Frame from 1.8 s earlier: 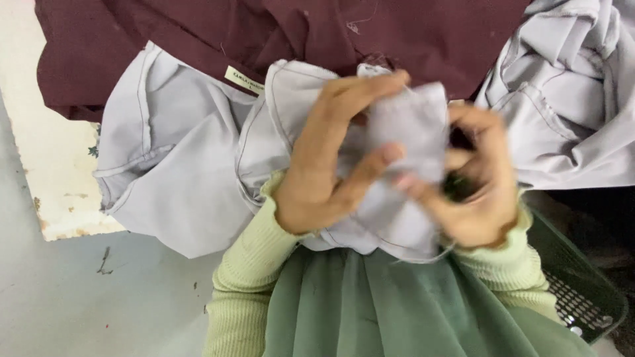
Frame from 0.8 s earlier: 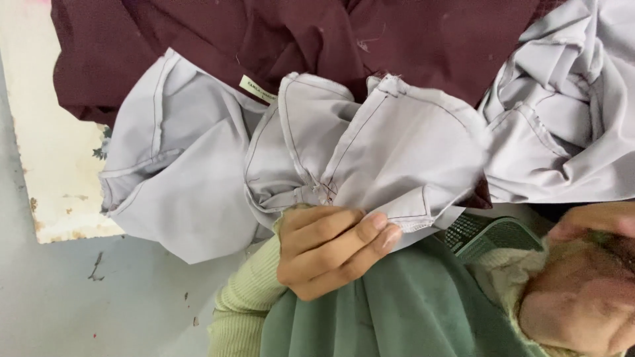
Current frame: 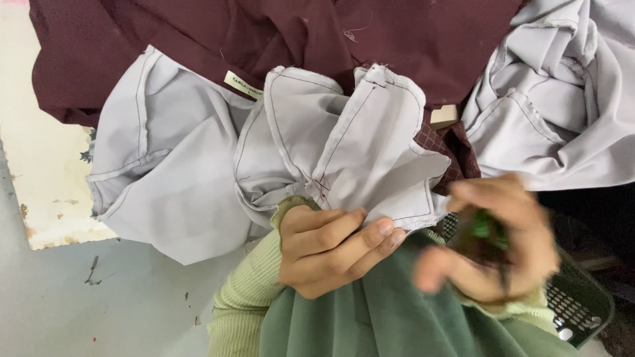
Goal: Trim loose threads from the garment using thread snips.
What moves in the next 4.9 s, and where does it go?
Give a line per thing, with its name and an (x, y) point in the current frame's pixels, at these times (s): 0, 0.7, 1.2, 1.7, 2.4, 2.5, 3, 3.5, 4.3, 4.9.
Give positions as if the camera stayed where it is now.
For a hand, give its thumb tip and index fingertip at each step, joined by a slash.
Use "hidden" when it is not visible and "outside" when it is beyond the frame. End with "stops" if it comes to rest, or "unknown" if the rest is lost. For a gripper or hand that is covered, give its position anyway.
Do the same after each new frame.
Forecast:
maroon garment with light grey lining: (311, 124) (313, 120) (291, 128) (285, 131) (282, 152) (282, 155) (296, 157) (296, 153) (293, 145) (296, 147)
green thread snips with black blades: (486, 236) (452, 198) (528, 231) (452, 220) (433, 245) (439, 260) (432, 225) (432, 218) (437, 275) (434, 200)
left hand: (390, 223)/(397, 234) (388, 212)/(391, 223) (404, 257)/(401, 239) (297, 198)/(302, 189) (352, 242)/(352, 240) (354, 245)/(357, 245) (366, 249)/(367, 244) (360, 238)/(359, 240) (357, 227)/(351, 225) (345, 230)/(339, 232)
right hand: (424, 265)/(459, 206) (450, 209)/(445, 182) (506, 234)/(464, 205) (405, 193)/(412, 186) (387, 234)/(384, 232) (388, 256)/(394, 246) (408, 251)/(405, 220) (408, 240)/(408, 220) (381, 243)/(394, 227) (408, 227)/(410, 198)

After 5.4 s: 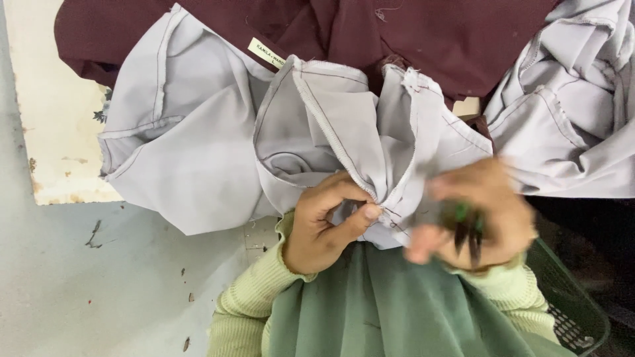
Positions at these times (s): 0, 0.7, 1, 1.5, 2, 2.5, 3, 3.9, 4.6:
maroon garment with light grey lining: (321, 116) (320, 109) (318, 108) (314, 107) (316, 107) (317, 105) (314, 102) (318, 108) (316, 107)
green thread snips with black blades: (467, 223) (429, 250) (493, 235) (444, 191) (445, 216) (450, 186) (457, 193) (477, 230) (452, 193)
left hand: (375, 208)/(375, 206) (391, 205)/(371, 176) (383, 205)/(365, 179) (377, 200)/(365, 177) (373, 193)/(363, 169) (375, 181)/(369, 167) (338, 161)/(345, 150) (367, 174)/(364, 183) (372, 175)/(368, 185)
right hand: (418, 244)/(443, 187) (399, 209)/(403, 198) (445, 224)/(458, 201) (429, 199)/(414, 190) (384, 220)/(423, 170) (410, 178)/(395, 177) (405, 176)/(429, 153) (424, 201)/(425, 194) (420, 199)/(433, 173)

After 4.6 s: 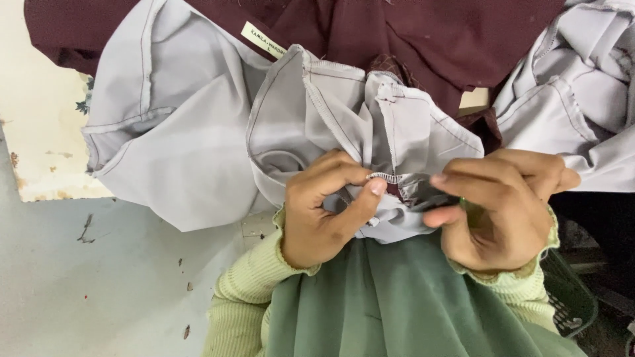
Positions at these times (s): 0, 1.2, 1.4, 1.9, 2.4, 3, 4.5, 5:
green thread snips with black blades: (464, 200) (472, 189) (461, 197) (494, 244) (535, 257) (449, 242) (460, 192) (466, 245)
left hand: (380, 182)/(375, 190) (382, 191)/(380, 195) (386, 195)/(383, 197) (379, 199)/(389, 188) (378, 196)/(391, 188) (397, 196)/(394, 195) (387, 198)/(392, 194) (394, 201)/(395, 195)
right hand: (430, 206)/(444, 178) (470, 207)/(464, 169) (437, 208)/(441, 188) (431, 232)/(448, 203) (476, 214)/(478, 207) (413, 206)/(423, 197) (447, 196)/(443, 181) (418, 209)/(421, 198)

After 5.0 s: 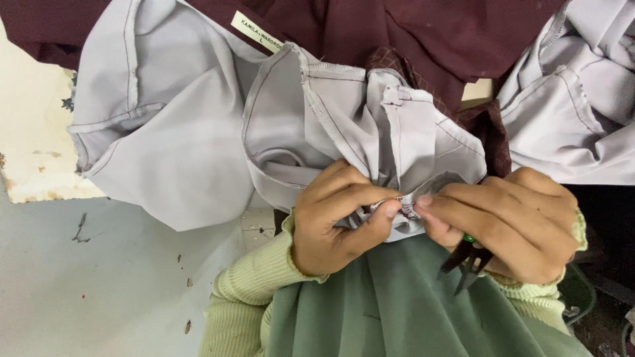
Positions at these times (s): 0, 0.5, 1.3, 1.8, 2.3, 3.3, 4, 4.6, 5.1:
maroon garment with light grey lining: (315, 105) (314, 101) (309, 97) (305, 86) (293, 92) (309, 89) (332, 99) (298, 115) (293, 125)
green thread snips with black blades: (472, 250) (519, 239) (465, 192) (425, 244) (458, 102) (502, 160) (463, 132) (455, 205) (462, 194)
left hand: (396, 204)/(397, 196) (391, 196)/(393, 191) (383, 187)/(388, 181) (346, 182)/(344, 176) (336, 176)/(273, 113) (341, 167)/(318, 118) (379, 99)/(374, 92) (371, 175)/(380, 133) (371, 234)/(383, 223)
right hand: (421, 211)/(425, 200) (478, 197)/(490, 198) (464, 203)/(457, 173) (397, 228)/(377, 208) (428, 103)/(427, 45) (479, 150)/(510, 108) (404, 137)/(418, 97) (416, 185)/(398, 174) (408, 193)/(425, 168)

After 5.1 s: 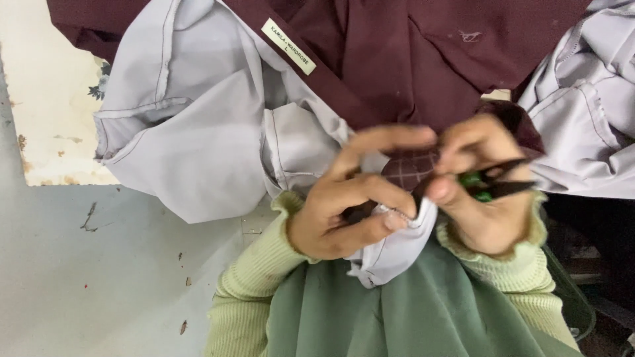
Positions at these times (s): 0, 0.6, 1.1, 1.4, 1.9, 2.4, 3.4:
maroon garment with light grey lining: (325, 111) (331, 104) (328, 100) (325, 99) stops
green thread snips with black blades: (486, 183) (489, 247) (513, 234) (511, 198) (506, 206) (606, 177) (532, 229)
left hand: (398, 216)/(409, 207) (399, 216)/(410, 195) (419, 215)/(426, 202) (413, 205)/(416, 196) (414, 203)/(412, 196) (419, 199)/(418, 191) (418, 216)/(416, 207)
right hand: (433, 182)/(449, 159) (427, 196)/(434, 192) (453, 234)/(483, 192) (475, 227)/(482, 190) (455, 228)/(473, 210) (512, 244)/(538, 231) (529, 278)/(535, 205)

